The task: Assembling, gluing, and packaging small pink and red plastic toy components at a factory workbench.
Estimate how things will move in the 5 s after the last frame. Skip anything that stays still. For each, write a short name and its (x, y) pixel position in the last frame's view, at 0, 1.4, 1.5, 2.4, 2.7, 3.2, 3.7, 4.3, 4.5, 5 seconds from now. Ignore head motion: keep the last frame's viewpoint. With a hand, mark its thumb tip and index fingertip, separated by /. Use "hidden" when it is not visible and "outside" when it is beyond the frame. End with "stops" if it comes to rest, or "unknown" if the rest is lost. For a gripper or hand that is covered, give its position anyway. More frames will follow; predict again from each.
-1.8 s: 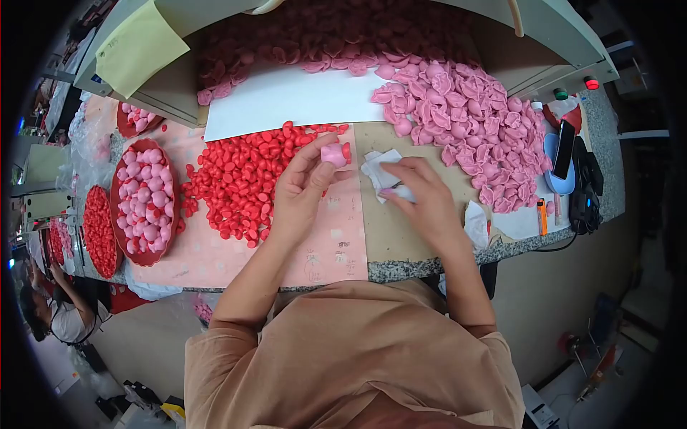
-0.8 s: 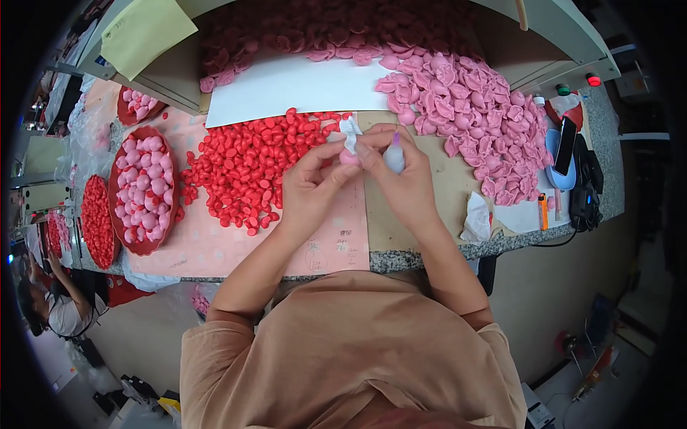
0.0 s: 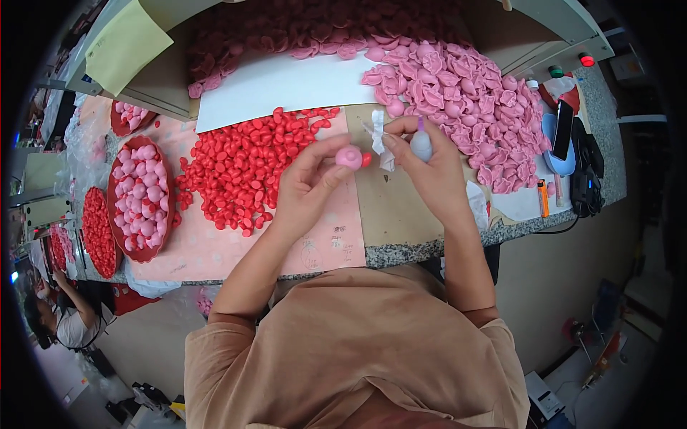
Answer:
pink toy figure with red feet: (351, 159) (343, 159) (351, 161) (348, 157) (343, 154) (349, 158) (355, 163) (361, 165) (364, 166) (365, 170)
crumpled white tissue: (381, 140) (356, 171) (368, 176) (432, 147) (422, 155) (359, 173) (417, 135) (409, 153) (377, 142) (377, 142)
small glue bottle with purple nozzle: (421, 144) (384, 160) (396, 160) (462, 161) (445, 157) (383, 154) (444, 161) (443, 169) (407, 180) (400, 187)
left hand: (348, 168)/(347, 140) (331, 160)/(347, 144) (337, 163)/(355, 147) (327, 150)/(355, 142) (323, 148)/(351, 138) (332, 153)/(355, 143) (332, 158)/(358, 147) (348, 171)/(359, 148) (350, 175)/(356, 148) (354, 182)/(359, 154)
right hand: (390, 143)/(392, 137) (356, 170)/(369, 148) (364, 172)/(377, 150) (434, 157)/(437, 154) (428, 148)/(436, 143) (357, 159)/(367, 152) (420, 153)/(425, 148) (416, 164)/(421, 145) (373, 183)/(377, 153) (367, 185)/(373, 159)

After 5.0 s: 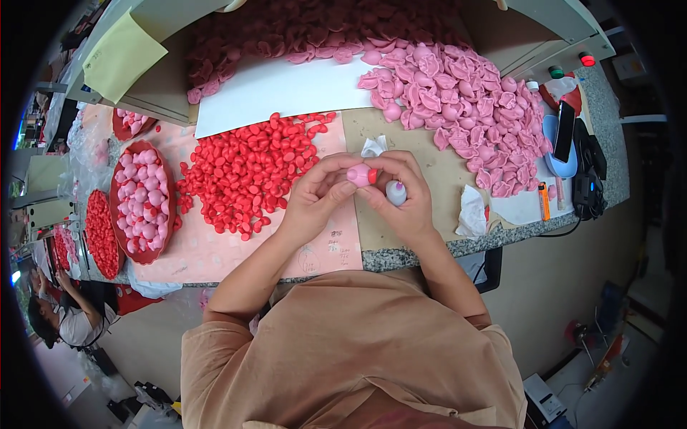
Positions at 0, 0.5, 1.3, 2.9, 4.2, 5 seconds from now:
small glue bottle with purple nozzle: (396, 192) (394, 195) (398, 166) stops
left hand: (350, 187)/(355, 159) (350, 187)/(353, 163) (331, 160)/(343, 144) (347, 179)/(354, 165) (347, 180)/(353, 165) (344, 175)/(350, 156)
right hand: (363, 189)/(369, 164) (361, 191)/(369, 166) (371, 168)/(362, 161) (368, 178)/(362, 167) stops

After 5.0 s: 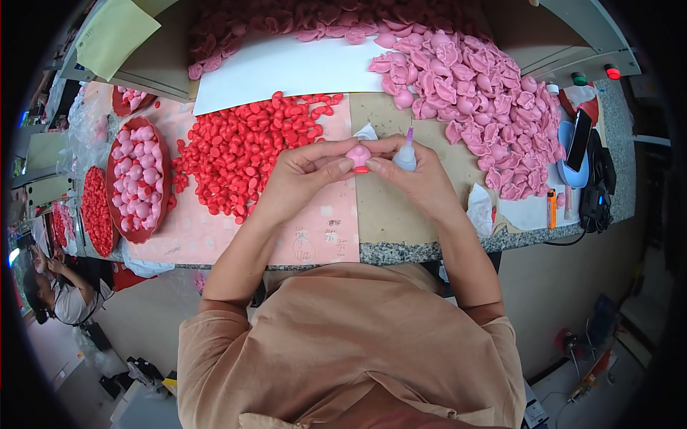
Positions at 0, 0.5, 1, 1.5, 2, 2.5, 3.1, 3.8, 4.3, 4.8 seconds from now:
pink toy figure with red feet: (359, 158) (360, 161) (359, 159) (358, 156) (357, 159) (357, 159) (351, 150) (338, 134) (356, 178) (363, 178)
crumpled white tissue: (366, 133) (366, 133) (366, 133) (366, 133) (366, 133) (366, 133) (367, 142) (368, 152) (383, 184) (366, 204)
small glue bottle with purple nozzle: (406, 157) (406, 158) (405, 156) (404, 155) (402, 158) (401, 157) (405, 153) (422, 147) (424, 164) (419, 173)

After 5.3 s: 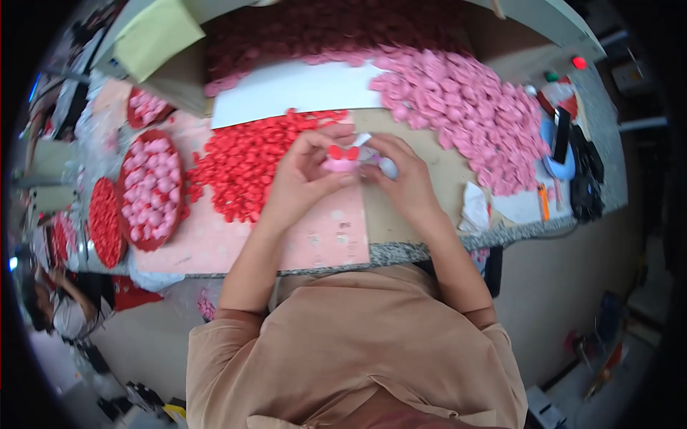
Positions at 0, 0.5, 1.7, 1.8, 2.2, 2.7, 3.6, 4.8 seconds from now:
pink toy figure with red feet: (341, 160) (335, 149) (378, 165) (359, 146) (347, 154) (353, 149) (355, 148) (358, 158)
crumpled white tissue: (365, 149) (358, 160) (369, 139) (388, 146) (397, 134) stops
small glue bottle with purple nozzle: (388, 167) (422, 171) (422, 138) (451, 148) (527, 210) (496, 221) (516, 216) (395, 150)
left hand: (349, 178)/(337, 146) (344, 163)/(340, 131) (379, 176)/(374, 153) (365, 162)/(357, 136) (339, 160)/(342, 130) (340, 153)/(351, 131) (342, 150)/(359, 133) (348, 162)/(355, 144)
right hand: (374, 161)/(376, 147) (388, 157)/(387, 152) (401, 134)/(405, 132) (421, 141)/(425, 138) (508, 189)/(510, 186) (489, 219)/(498, 211) (502, 200)/(507, 200) (368, 159)/(360, 152)

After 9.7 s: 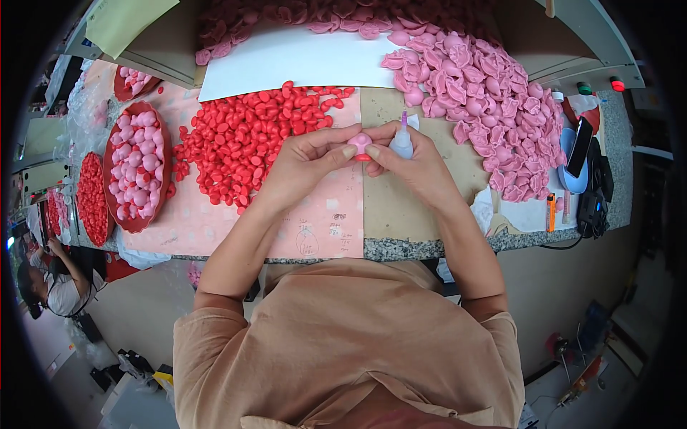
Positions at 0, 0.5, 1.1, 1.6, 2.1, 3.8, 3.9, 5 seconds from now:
pink toy figure with red feet: (360, 145) (360, 141) (360, 137) (357, 136) (372, 153) (387, 172) stops
small glue bottle with purple nozzle: (401, 142) (408, 139) (416, 136) (441, 176) (432, 163) (429, 185) (430, 186) (431, 175)
small red plastic foot piece: hidden hidden hidden (421, 169) (381, 163) hidden hidden hidden

